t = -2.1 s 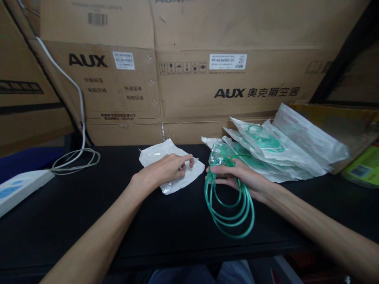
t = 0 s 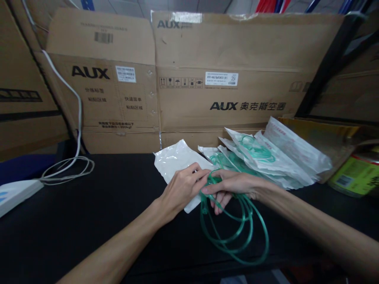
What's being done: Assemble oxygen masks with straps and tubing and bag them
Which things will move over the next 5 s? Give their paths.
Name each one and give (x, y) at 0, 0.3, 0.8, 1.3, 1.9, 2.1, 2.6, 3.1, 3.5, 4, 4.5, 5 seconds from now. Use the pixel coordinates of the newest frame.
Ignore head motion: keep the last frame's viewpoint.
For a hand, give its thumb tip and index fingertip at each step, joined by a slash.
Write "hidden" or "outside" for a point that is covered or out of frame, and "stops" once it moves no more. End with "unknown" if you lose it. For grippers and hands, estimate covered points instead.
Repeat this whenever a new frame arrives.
green oxygen mask with coiled tubing: (229, 211) (223, 210) (211, 204) (207, 196) (204, 185) (203, 181) (197, 173) (188, 164) (188, 162) (187, 164) (187, 166) (196, 158)
white and clear packaging bag: (182, 167) (186, 162) (181, 162) (185, 164) (183, 169) (183, 167) (181, 166) (184, 166) (186, 166) (186, 167) (189, 174) (198, 167)
left hand: (208, 177)/(213, 175) (208, 177)/(214, 175) (210, 178)/(215, 177) (209, 177)/(214, 177) (205, 172)/(208, 171) (206, 174)/(210, 172) (203, 175)/(204, 160) (201, 174)/(203, 175) (204, 177)/(209, 177) (200, 184)/(213, 179) (210, 187)/(223, 184) (161, 148)/(161, 152)
right hand: (200, 193)/(205, 196) (201, 192)/(200, 188) (197, 187)/(195, 183) (208, 186)/(208, 177) (211, 191)/(209, 197) (208, 191)/(208, 192) (201, 178)/(200, 183) (195, 178)/(193, 179) (196, 179)/(199, 176) (196, 186)/(196, 181) (195, 180)/(201, 178) (205, 157)/(207, 161)

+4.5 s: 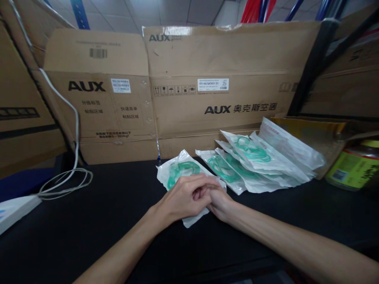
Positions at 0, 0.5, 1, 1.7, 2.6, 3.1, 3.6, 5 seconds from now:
green oxygen mask with coiled tubing: (185, 171) (192, 163) (190, 152) (186, 155) (223, 139) (252, 134) (250, 134) (256, 138)
white and clear packaging bag: (187, 180) (195, 172) (190, 161) (186, 164) (225, 145) (256, 138) (255, 138) (262, 143)
left hand: (208, 191)/(220, 187) (158, 154)/(159, 159) (196, 163)/(192, 157) (186, 163)/(184, 158) (186, 149)/(193, 155) (224, 163)/(220, 171) (240, 134)/(236, 139) (249, 137)/(243, 142)
right hand: (193, 185)/(199, 183) (201, 162)/(203, 166) (201, 162)/(199, 164) (207, 157)/(199, 156) (246, 146)/(240, 139) (263, 147)/(256, 141) (257, 146)/(250, 144) (280, 138)/(275, 136)

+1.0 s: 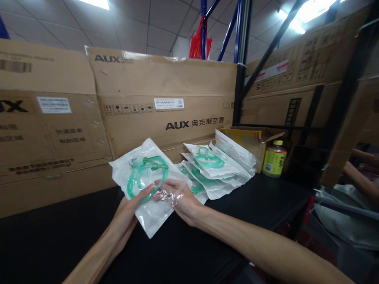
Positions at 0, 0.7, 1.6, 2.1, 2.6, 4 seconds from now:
green oxygen mask with coiled tubing: (147, 175) (144, 179) (178, 157) (206, 147) (204, 147) (210, 149)
white and clear packaging bag: (148, 185) (145, 190) (180, 163) (209, 150) (208, 150) (215, 153)
left hand: (155, 186)/(153, 179) (145, 188)/(145, 181) (141, 174)/(153, 177) (182, 181)/(182, 188) (196, 148)/(194, 153) (205, 149)/(201, 155)
right hand: (157, 185)/(157, 187) (163, 179)/(158, 178) (197, 161)/(193, 154) (215, 157)/(210, 153) (211, 157)/(205, 156) (228, 147)/(225, 145)

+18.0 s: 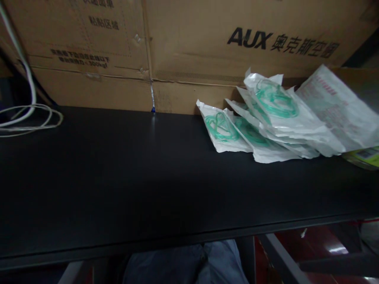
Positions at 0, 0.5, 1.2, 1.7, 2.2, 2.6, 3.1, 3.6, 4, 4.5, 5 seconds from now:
green oxygen mask with coiled tubing: (221, 127) (221, 127) (221, 127) (207, 127) (194, 130) (196, 132) (190, 132) (193, 129) (193, 132) (197, 142) (213, 163)
white and clear packaging bag: (223, 130) (223, 130) (223, 130) (209, 131) (197, 133) (200, 137) (192, 136) (196, 133) (197, 135) (187, 134) (181, 133)

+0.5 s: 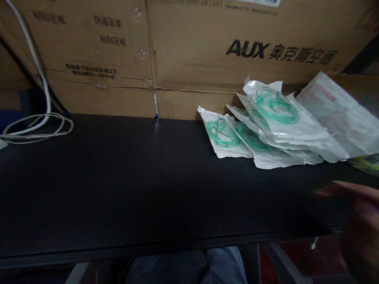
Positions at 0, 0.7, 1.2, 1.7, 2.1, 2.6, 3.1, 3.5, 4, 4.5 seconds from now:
green oxygen mask with coiled tubing: (222, 133) (222, 133) (208, 133) (196, 136) (198, 139) (191, 139) (194, 136) (194, 138) (198, 149) (214, 169)
white and clear packaging bag: (224, 136) (224, 136) (210, 137) (199, 140) (201, 144) (194, 143) (198, 140) (199, 141) (189, 140) (183, 139)

